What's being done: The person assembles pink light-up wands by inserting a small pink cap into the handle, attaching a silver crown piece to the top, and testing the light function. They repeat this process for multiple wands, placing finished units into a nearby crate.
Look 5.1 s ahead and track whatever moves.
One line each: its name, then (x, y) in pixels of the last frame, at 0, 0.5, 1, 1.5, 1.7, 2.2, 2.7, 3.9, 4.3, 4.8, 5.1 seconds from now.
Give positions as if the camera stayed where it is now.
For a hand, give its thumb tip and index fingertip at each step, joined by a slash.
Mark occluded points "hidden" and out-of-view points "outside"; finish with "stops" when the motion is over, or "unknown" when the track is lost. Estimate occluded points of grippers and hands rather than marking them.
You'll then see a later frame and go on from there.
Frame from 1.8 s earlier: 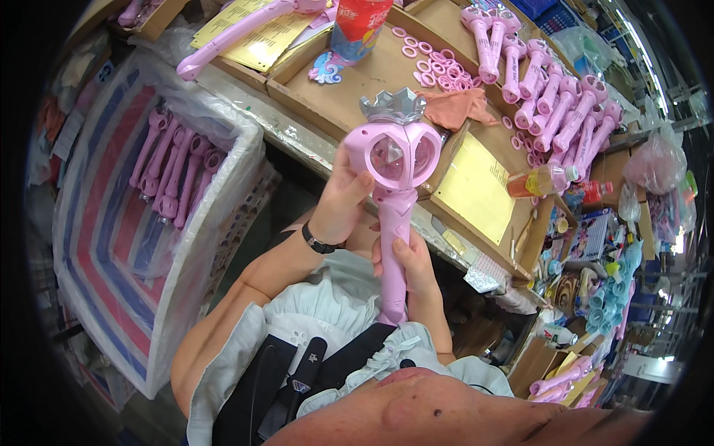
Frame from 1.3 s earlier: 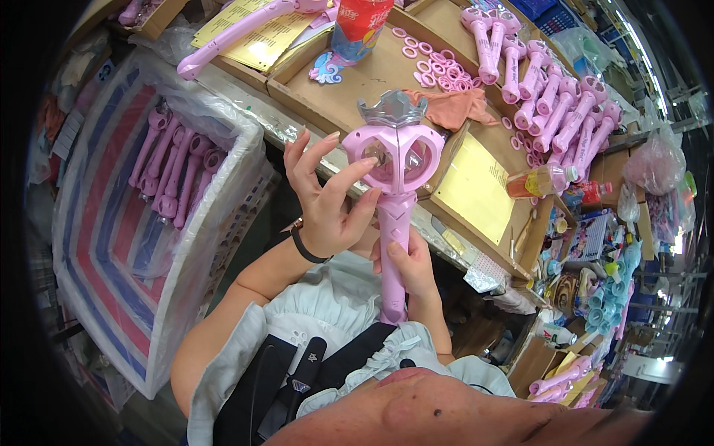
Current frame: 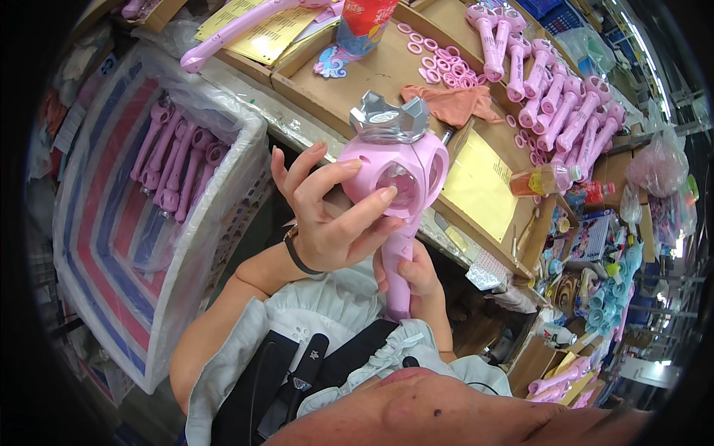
pink wand with silver crown: (399, 223) (406, 206) (409, 205) (407, 202) (407, 203) (408, 203) (421, 207) (422, 207) (385, 191) (355, 145) (345, 149)
left hand: (390, 220)/(388, 202) (392, 197)/(387, 153) (382, 190)/(395, 176) (362, 180)/(372, 171) (364, 178)/(373, 168) (367, 178)/(377, 167) (359, 177)/(367, 163) (362, 185)/(371, 165) (335, 143)/(401, 126) (291, 83)/(344, 76) (267, 97)/(336, 79)
right hand: (406, 265)/(371, 245) (385, 252)/(386, 227) (390, 245)/(389, 222) (398, 242)/(387, 221) (398, 240)/(387, 221) (402, 236)/(388, 221) (423, 227)/(397, 233) (430, 224)/(397, 230) (392, 240)/(372, 223) (379, 265)/(398, 228) (407, 255)/(385, 233)

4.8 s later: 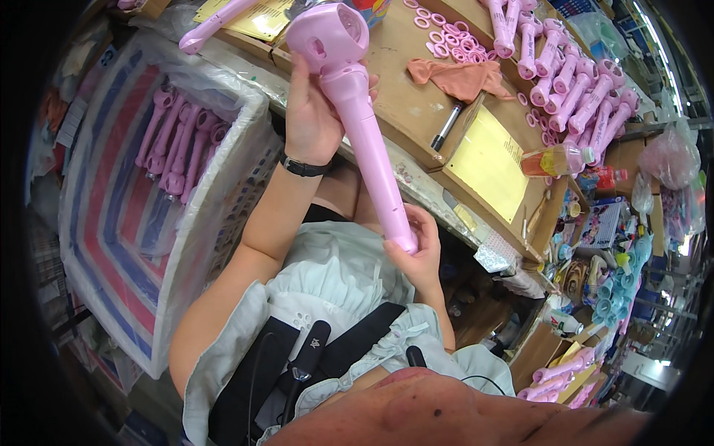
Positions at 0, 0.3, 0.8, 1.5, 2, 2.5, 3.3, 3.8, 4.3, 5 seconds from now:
pink wand with silver crown: (358, 118) (348, 122) (342, 127) (349, 134) (368, 180) (364, 175) (362, 179) (364, 179) (362, 178) (370, 152)
clear bottle of amber drink: (556, 161) (556, 161) (556, 161) (556, 161) (556, 161) (553, 156) (511, 103) stops
left hand: (290, 56)/(346, 48) (266, 71)/(337, 51) (263, 75)/(333, 53) (275, 99)/(344, 74) (339, 147)/(367, 135) (336, 142)/(361, 130) (333, 142)/(359, 131) (336, 144)/(358, 133) (330, 143)/(353, 133) (302, 144)/(333, 113)
right hand: (384, 244)/(404, 205) (413, 233)/(391, 210) (411, 219)/(376, 220) (385, 245)/(386, 217) (513, 156)/(517, 150) (544, 143)/(572, 155) (505, 154)/(516, 144) (506, 153)/(513, 142) (508, 151)/(512, 144) (555, 186)/(558, 184)

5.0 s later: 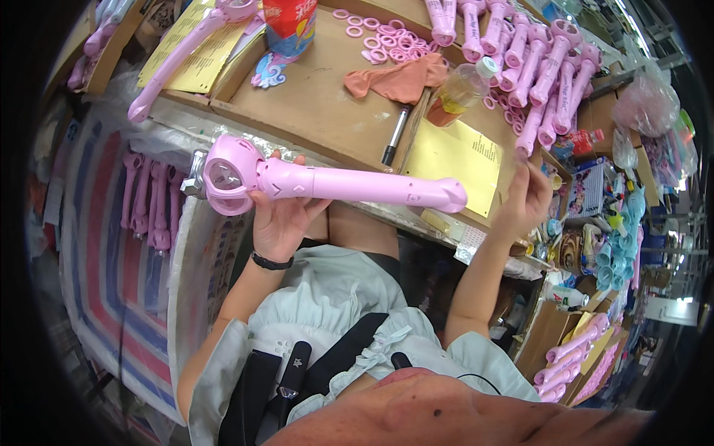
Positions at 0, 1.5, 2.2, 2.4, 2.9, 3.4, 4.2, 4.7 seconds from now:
pink wand with silver crown: (318, 183) (328, 189) (328, 191) (329, 191) (329, 193) (323, 208) (350, 86) (336, 104)
small clear printed sticker: (519, 156) (397, 186) (395, 185) (395, 185) (392, 183) (385, 191) (359, 166) (350, 186)
left hand: (250, 193)/(276, 152) (260, 203)/(295, 166) unknown
right hand: (521, 170)/(524, 167) (423, 201)/(422, 201) (418, 199)/(424, 201) (418, 200)/(424, 202) (416, 199)/(420, 197) (422, 183)/(444, 180) (338, 210)/(359, 187) (325, 243)/(333, 218)

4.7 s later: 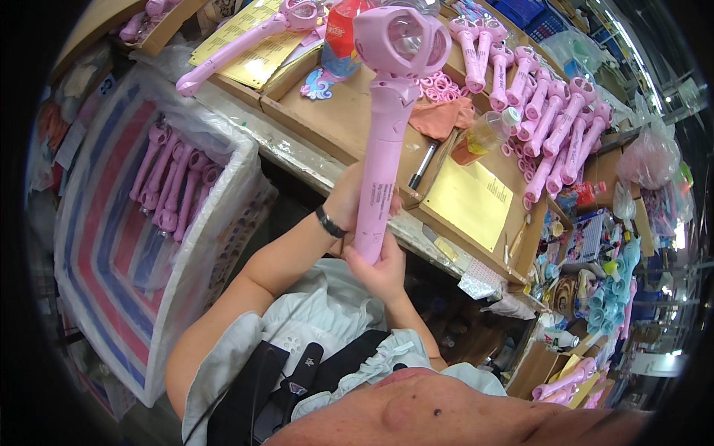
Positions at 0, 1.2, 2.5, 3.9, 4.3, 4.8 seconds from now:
pink wand with silver crown: (388, 125) (499, 61) stops
pink wand with silver crown: hidden hidden (214, 239) (406, 184) (410, 162) (376, 191)
salmon-orange cloth: (443, 116) (443, 116) (443, 116) (378, 158) (357, 201) (357, 194)
left hand: (374, 154)/(399, 186) (323, 224)/(323, 223) (219, 265)/(214, 255) (375, 269)/(369, 232) (363, 269)/(364, 252) (313, 186)/(315, 153)
right hand: (347, 249)/(357, 229) (506, 71)/(504, 71) (540, 185)/(541, 171) (414, 169)/(414, 159) (372, 203)/(365, 188) (362, 177)/(374, 158)

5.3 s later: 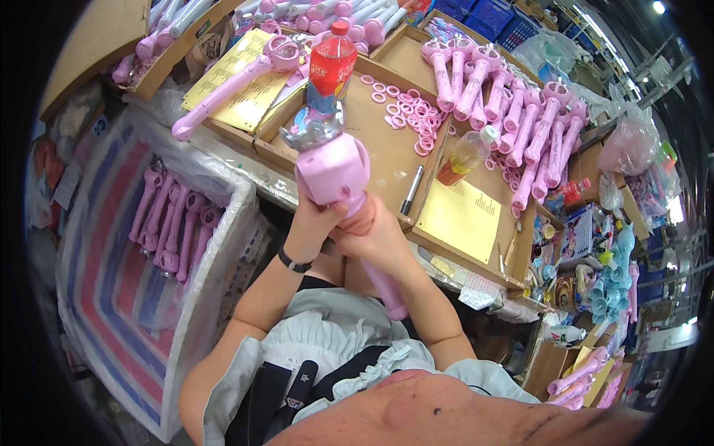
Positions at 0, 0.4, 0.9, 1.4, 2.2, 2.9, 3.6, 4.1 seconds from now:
pink wand with silver crown: (357, 217) (421, 210) (396, 221) (403, 226) (390, 230) (295, 207) (295, 205) (291, 212)
salmon-orange cloth: (357, 220) (395, 228) (378, 234) (379, 235) (373, 238) (365, 286) (354, 286) (351, 287)
left hand: (346, 199)/(322, 160) (312, 321)/(328, 311) (317, 340)/(336, 320) (303, 337)/(320, 318) (302, 300)/(306, 280) (256, 166)/(265, 149) (248, 185)/(288, 173) (233, 192)/(283, 168)
right hand: (338, 216)/(348, 194) (403, 207)/(409, 193) (379, 221)/(380, 213) (391, 221)/(385, 215) (375, 228)/(373, 226) (361, 306)/(363, 269) (347, 297)/(356, 265) (353, 307)/(360, 267)

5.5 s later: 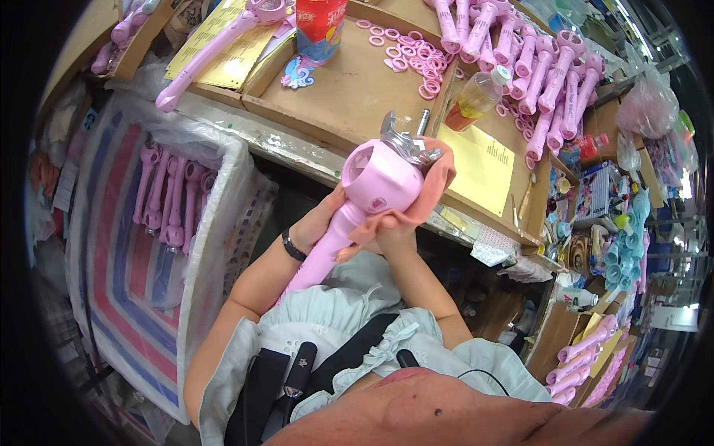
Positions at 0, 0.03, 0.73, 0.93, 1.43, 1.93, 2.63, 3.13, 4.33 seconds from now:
pink wand with silver crown: (346, 221) (347, 221) (351, 229) (353, 225) (353, 224) (354, 230) (361, 227) (360, 217) (353, 216)
salmon-orange cloth: (426, 192) (430, 192) (428, 178) (425, 176) (412, 180) (418, 180) (424, 182) (417, 199) (406, 214)
left hand: (335, 178)/(378, 207) (334, 179)/(378, 208) (358, 245)/(376, 195) (362, 249)/(371, 203) (368, 247)/(361, 199) (344, 187)/(380, 217) (362, 200)/(382, 210) (368, 218)/(359, 200) (375, 238)/(349, 169)
right hand: (391, 206)/(421, 146) (404, 209)/(424, 144) (431, 185)/(421, 128) (428, 173)/(418, 132) (399, 171)/(409, 135) (414, 184)/(417, 142) (432, 177)/(423, 160) (424, 179)/(402, 143) (428, 182)/(399, 154)

